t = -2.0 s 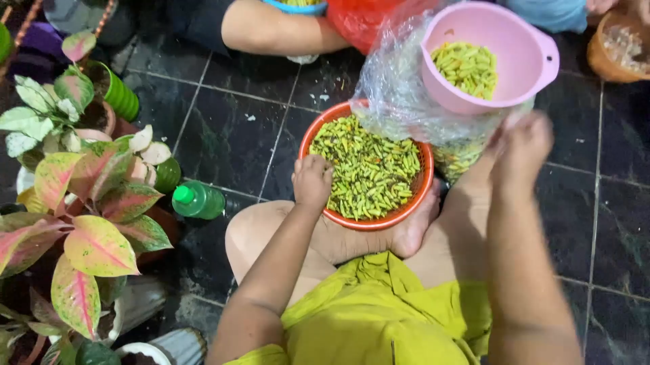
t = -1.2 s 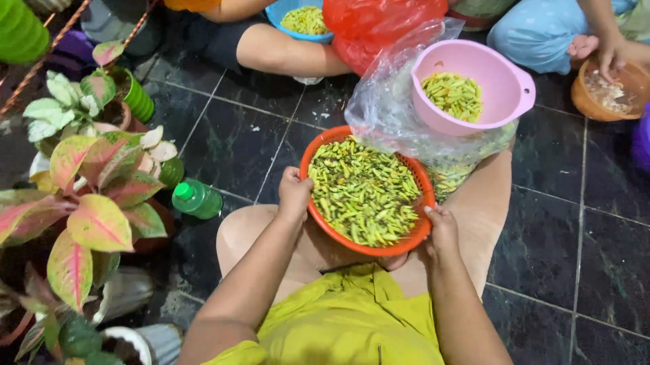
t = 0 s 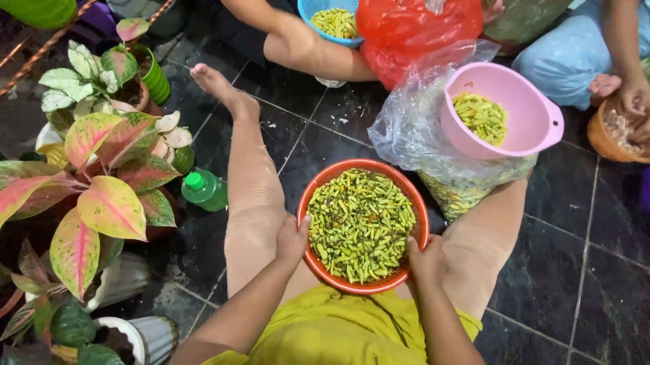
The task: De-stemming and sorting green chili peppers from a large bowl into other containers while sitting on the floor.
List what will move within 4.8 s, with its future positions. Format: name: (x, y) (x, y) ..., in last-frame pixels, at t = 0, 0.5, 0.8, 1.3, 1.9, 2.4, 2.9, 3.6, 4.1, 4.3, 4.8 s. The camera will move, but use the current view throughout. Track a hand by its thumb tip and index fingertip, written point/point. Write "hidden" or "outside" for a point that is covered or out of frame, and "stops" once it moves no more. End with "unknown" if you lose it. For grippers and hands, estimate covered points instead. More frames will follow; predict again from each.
orange plastic colander of green chilies: (363, 226) (364, 208) (363, 208) (362, 211) (359, 207) (357, 209) (365, 199) stops
small handful of green chilies: hidden hidden hidden hidden hidden hidden (361, 211) (372, 211) (369, 208) (382, 207) (375, 213)
left hand: (309, 216)/(301, 226) (314, 204)/(301, 208) (321, 215)/(298, 210) (316, 219)/(300, 224) (339, 222)/(341, 216) (339, 212)/(337, 210) (358, 204)/(361, 206) (369, 215)/(369, 213) (370, 215)/(371, 214) (370, 216)/(372, 215) (367, 219)/(367, 218)
right hand: (408, 239)/(426, 240) (410, 228)/(426, 224) (409, 227)/(425, 223) (408, 228)/(425, 218) (414, 223)/(424, 210) (408, 230)/(426, 212) (366, 213)/(367, 202) (378, 209)/(374, 203) (379, 208)/(377, 203) (386, 206)/(381, 200) (371, 213)/(375, 214)

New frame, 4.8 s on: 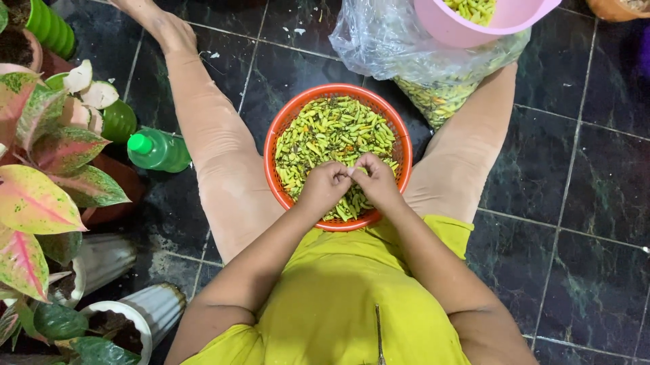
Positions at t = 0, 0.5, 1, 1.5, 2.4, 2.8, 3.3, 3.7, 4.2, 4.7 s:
small handful of green chilies: (355, 171) (355, 173) (385, 181) hidden hidden hidden hidden (358, 180) (460, 95) hidden
left hand: (348, 179)/(348, 178) (345, 175)/(348, 174) (338, 166)/(331, 181) (331, 170)/(333, 168) (322, 169)/(319, 160) (347, 177)/(342, 168) (355, 183)/(354, 177) (354, 178)/(355, 183) (324, 165)/(331, 158) (323, 136)/(323, 130)
right hand: (352, 172)/(356, 172) (356, 168)/(359, 168) (390, 173)/(387, 169) (377, 197)/(376, 205) (371, 192)/(370, 202) (352, 185)/(350, 171) (350, 193)/(351, 189) (357, 186)/(360, 186) (473, 78)/(472, 82) (538, 12)/(518, 4)

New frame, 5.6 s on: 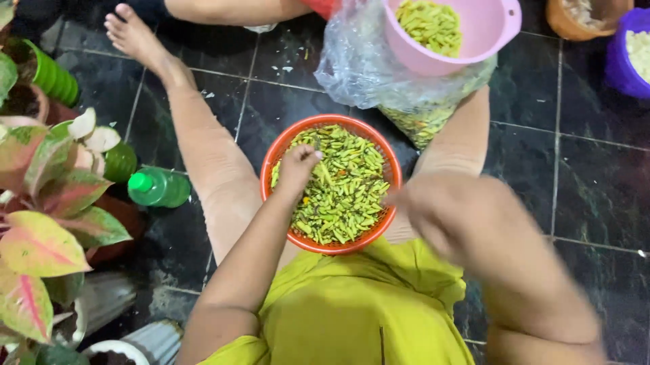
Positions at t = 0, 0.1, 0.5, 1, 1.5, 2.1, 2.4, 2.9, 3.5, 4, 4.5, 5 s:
small handful of green chilies: (322, 170) (330, 182) (337, 185) (340, 199) (339, 195) (355, 202) (340, 188) (349, 191) (359, 195) (426, 102) hidden hidden
left hand: (320, 155)/(318, 156) (323, 163)/(322, 165) (331, 175)/(329, 179) (339, 182)/(333, 182) (335, 179)/(329, 182) (319, 192)/(321, 191) (313, 198)/(316, 199) (331, 188)/(324, 189) (338, 200)/(342, 195) (270, 164)/(273, 160) (276, 180)/(280, 174) (288, 179)/(294, 176)
right hand: (415, 208)/(394, 205) (377, 176)/(372, 169) (342, 190)/(343, 183) (352, 194)/(352, 190) (341, 199)/(343, 196) (363, 187)/(349, 188) (341, 190)/(327, 172) (344, 197)/(340, 187) (351, 196)/(350, 188) (433, 102)/(430, 95) unknown

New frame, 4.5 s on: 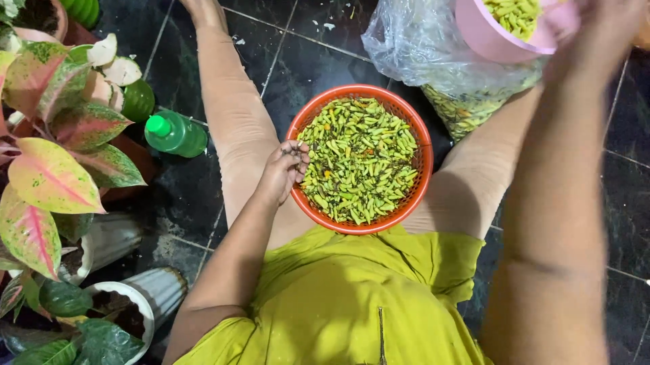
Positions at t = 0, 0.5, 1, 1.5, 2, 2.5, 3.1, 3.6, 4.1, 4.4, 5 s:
small handful of green chilies: hidden hidden (377, 151) (373, 163) (371, 159) (374, 160) (372, 168) (391, 155) (389, 158) (387, 159) (384, 163)
left hand: (299, 153)/(304, 147) (310, 154)/(317, 151) (342, 154)/(347, 151) (363, 158)/(363, 156) (363, 156)/(365, 151) (363, 157)/(366, 155) (366, 167)/(364, 162) (346, 157)/(344, 152) (307, 155)/(310, 165) (331, 160)/(337, 160) (377, 157)/(377, 156)

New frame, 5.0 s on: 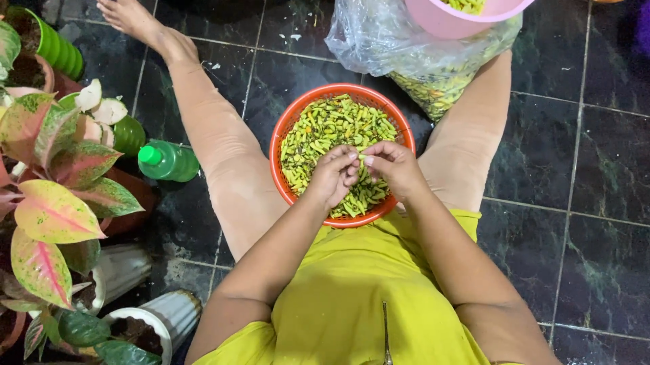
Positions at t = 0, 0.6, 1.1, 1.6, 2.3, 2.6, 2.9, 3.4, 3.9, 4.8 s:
small handful of green chilies: (362, 158) hidden hidden hidden (357, 173) (363, 182) (373, 154) (365, 162) (356, 172) hidden
left hand: (354, 153)/(354, 152) (304, 154)/(304, 165) (296, 162)/(304, 165) (317, 164)/(322, 168) (353, 175)/(354, 176) (357, 181)/(358, 180) (321, 166)/(328, 173) (327, 164)/(333, 163) (352, 176)/(352, 173) (324, 166)/(331, 163)
right hand: (366, 160)/(365, 154) (369, 174)/(371, 169) (369, 173)/(371, 167) (357, 173)/(359, 167) (359, 169)/(361, 165) (362, 166)/(359, 170) (372, 138)/(365, 142) (359, 137)/(360, 139) (362, 166)/(363, 168) (361, 135)/(368, 131)

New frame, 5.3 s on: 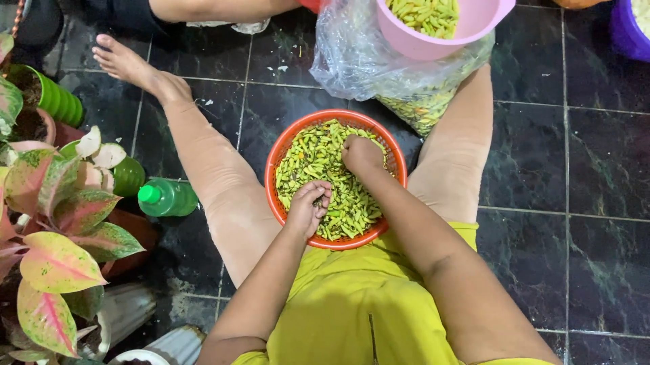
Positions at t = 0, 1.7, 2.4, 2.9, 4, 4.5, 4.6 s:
orange plastic colander of green chilies: (336, 178) (336, 178) (338, 185) (368, 178) (349, 181) (342, 161) (334, 154)
left hand: (322, 188)/(329, 184) (266, 182)/(267, 194) (264, 180)/(266, 197) (231, 153)/(240, 168) (302, 234)/(298, 231) (311, 220)/(312, 219) (310, 216)/(309, 215)
right hand: (345, 150)/(349, 147) outside (391, 170)/(397, 160) (427, 177)/(432, 167) (417, 130)/(416, 118) unknown

